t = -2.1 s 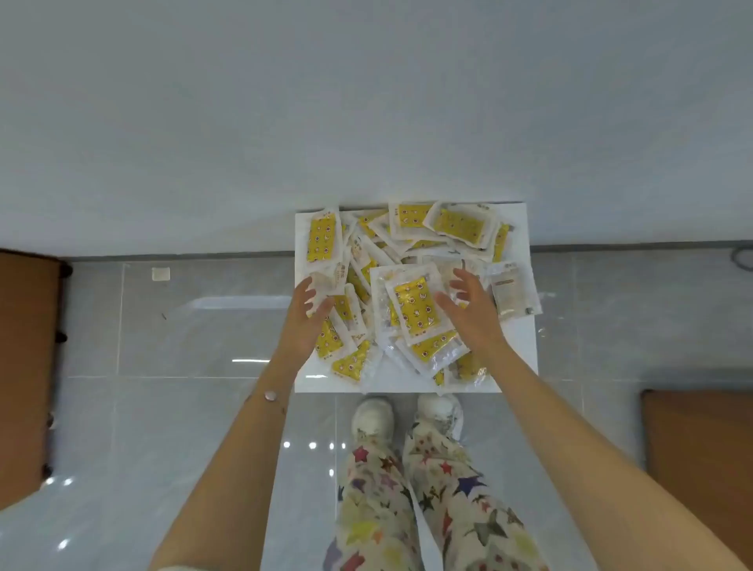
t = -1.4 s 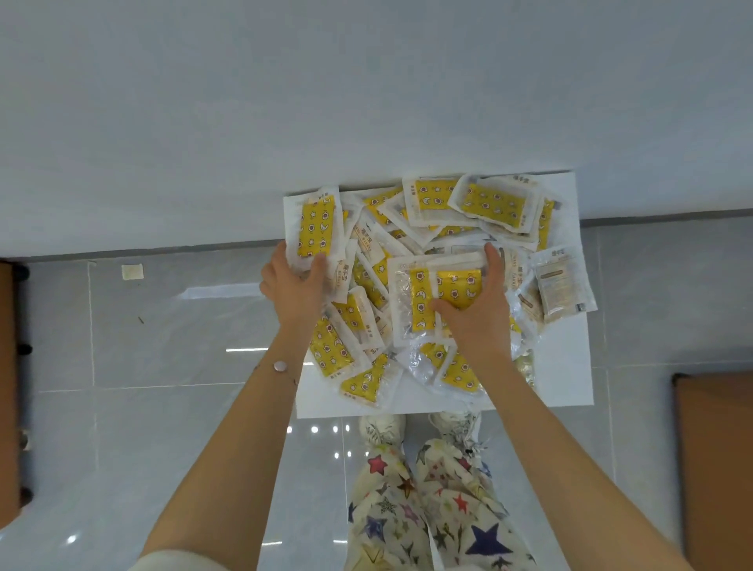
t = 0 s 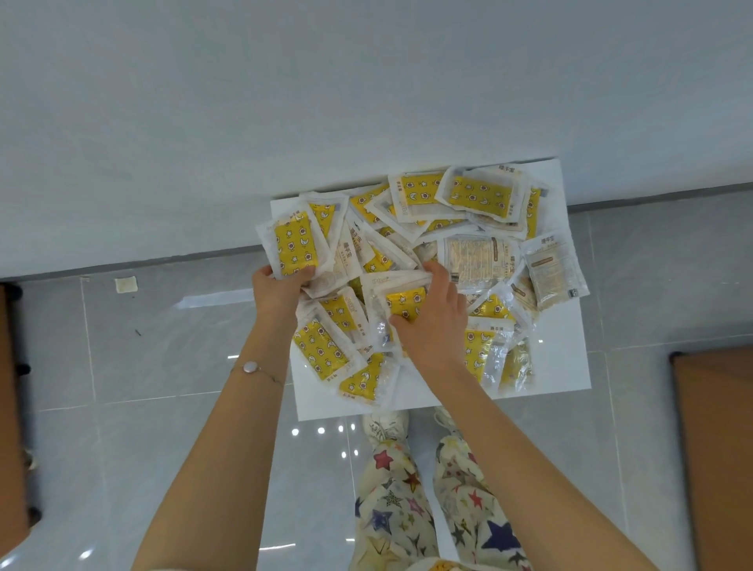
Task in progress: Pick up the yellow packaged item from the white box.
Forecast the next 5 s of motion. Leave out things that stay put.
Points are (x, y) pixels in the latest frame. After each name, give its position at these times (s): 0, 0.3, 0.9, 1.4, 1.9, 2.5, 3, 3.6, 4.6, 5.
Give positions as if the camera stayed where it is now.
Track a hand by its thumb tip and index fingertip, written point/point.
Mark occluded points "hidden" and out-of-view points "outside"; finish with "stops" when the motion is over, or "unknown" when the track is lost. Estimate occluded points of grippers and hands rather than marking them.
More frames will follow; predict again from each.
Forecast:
bunch of yellow-and-white packets: (296, 245) (303, 247) (282, 251) (258, 386) outside hidden outside outside outside outside
bunch of yellow-and-white packets: (407, 303) (429, 299) (446, 317) (467, 402) outside hidden hidden outside outside outside
left hand: (316, 270)/(291, 267) (322, 277)/(308, 269) (307, 279)/(293, 257) (284, 423)/(242, 397) outside unknown
right hand: (394, 315)/(425, 266) (412, 301)/(447, 258) (443, 295)/(493, 250) (452, 383)/(512, 264) unknown

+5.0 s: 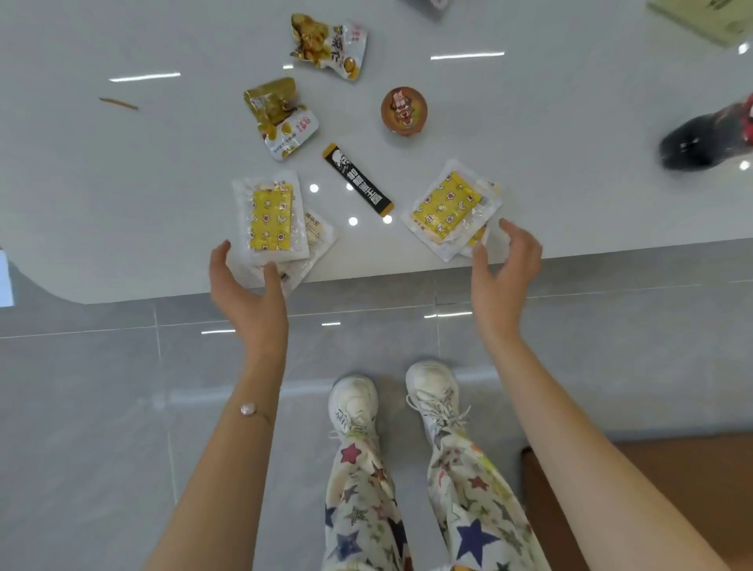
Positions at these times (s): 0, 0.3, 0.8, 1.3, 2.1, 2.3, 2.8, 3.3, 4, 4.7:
bunch of yellow-and-white packets: (273, 219) (273, 219) (273, 219) (273, 219) (273, 219) (273, 219) (277, 228) (297, 262) (342, 329) (326, 312)
bunch of yellow-and-white packets: (448, 208) (448, 208) (448, 208) (448, 208) (448, 208) (448, 208) (452, 228) (454, 239) (421, 322) (391, 308)
white table drawer: hidden hidden (420, 268) (434, 308) (417, 321) stops
left hand: (269, 263)/(228, 243) (293, 304)/(268, 273) (311, 309)/(288, 274) (299, 327)/(276, 291) (296, 313)/(270, 294) (286, 275)/(255, 283) (288, 255)/(283, 267) (297, 288)/(286, 286) (327, 340)/(320, 326) (309, 324)/(283, 302)
right hand: (478, 248)/(499, 225) (395, 312)/(405, 283) (379, 298)/(391, 260) (379, 379)/(398, 347) (381, 362)/(397, 351) (464, 246)/(459, 272) (458, 246)/(455, 261) (476, 244)/(484, 246) (443, 319)/(448, 318) (404, 322)/(411, 297)

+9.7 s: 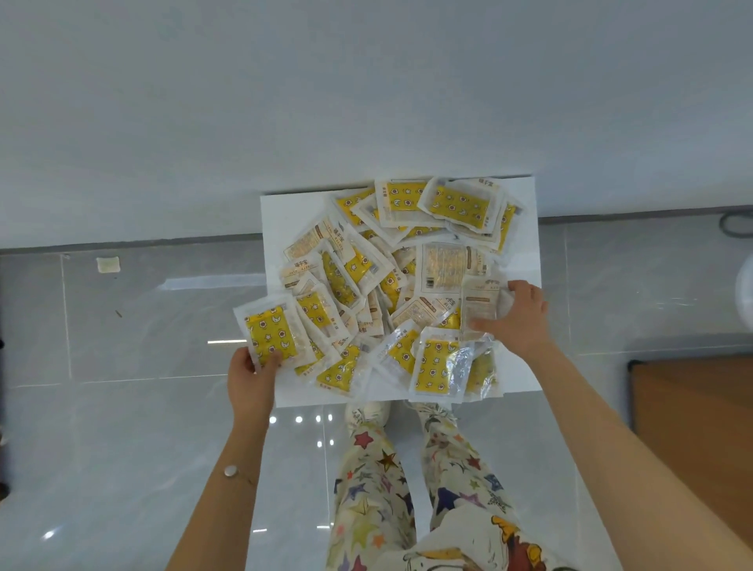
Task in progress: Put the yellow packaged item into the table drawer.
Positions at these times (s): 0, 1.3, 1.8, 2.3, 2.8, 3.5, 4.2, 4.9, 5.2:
bunch of yellow-and-white packets: (272, 334) (171, 349) outside outside outside outside outside outside outside
bunch of beige-backed packets: (485, 306) (445, 283) outside hidden outside outside outside outside outside
left hand: (278, 353)/(270, 351) (173, 383)/(132, 355) outside unknown
right hand: (469, 322)/(506, 288) (442, 281)/(481, 208) outside unknown

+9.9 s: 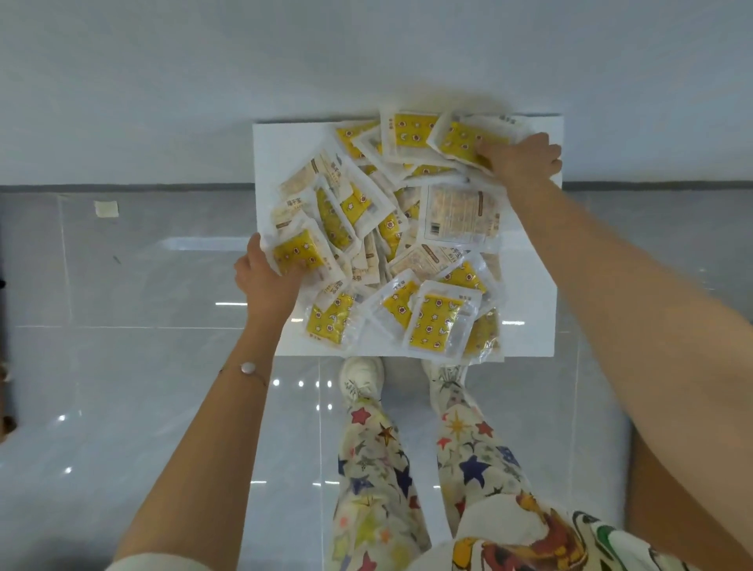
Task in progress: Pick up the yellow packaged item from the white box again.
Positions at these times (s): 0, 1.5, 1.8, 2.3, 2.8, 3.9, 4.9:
bunch of yellow-and-white packets: (301, 254) (310, 277) (230, 304) outside outside outside outside
bunch of yellow-and-white packets: (473, 144) (409, 251) (366, 267) outside outside outside outside
left hand: (303, 262)/(262, 237) (311, 277)/(286, 258) (229, 311)/(198, 293) outside outside outside outside
right hand: (480, 140)/(528, 142) (417, 242)/(437, 209) (368, 247)/(401, 180) unknown

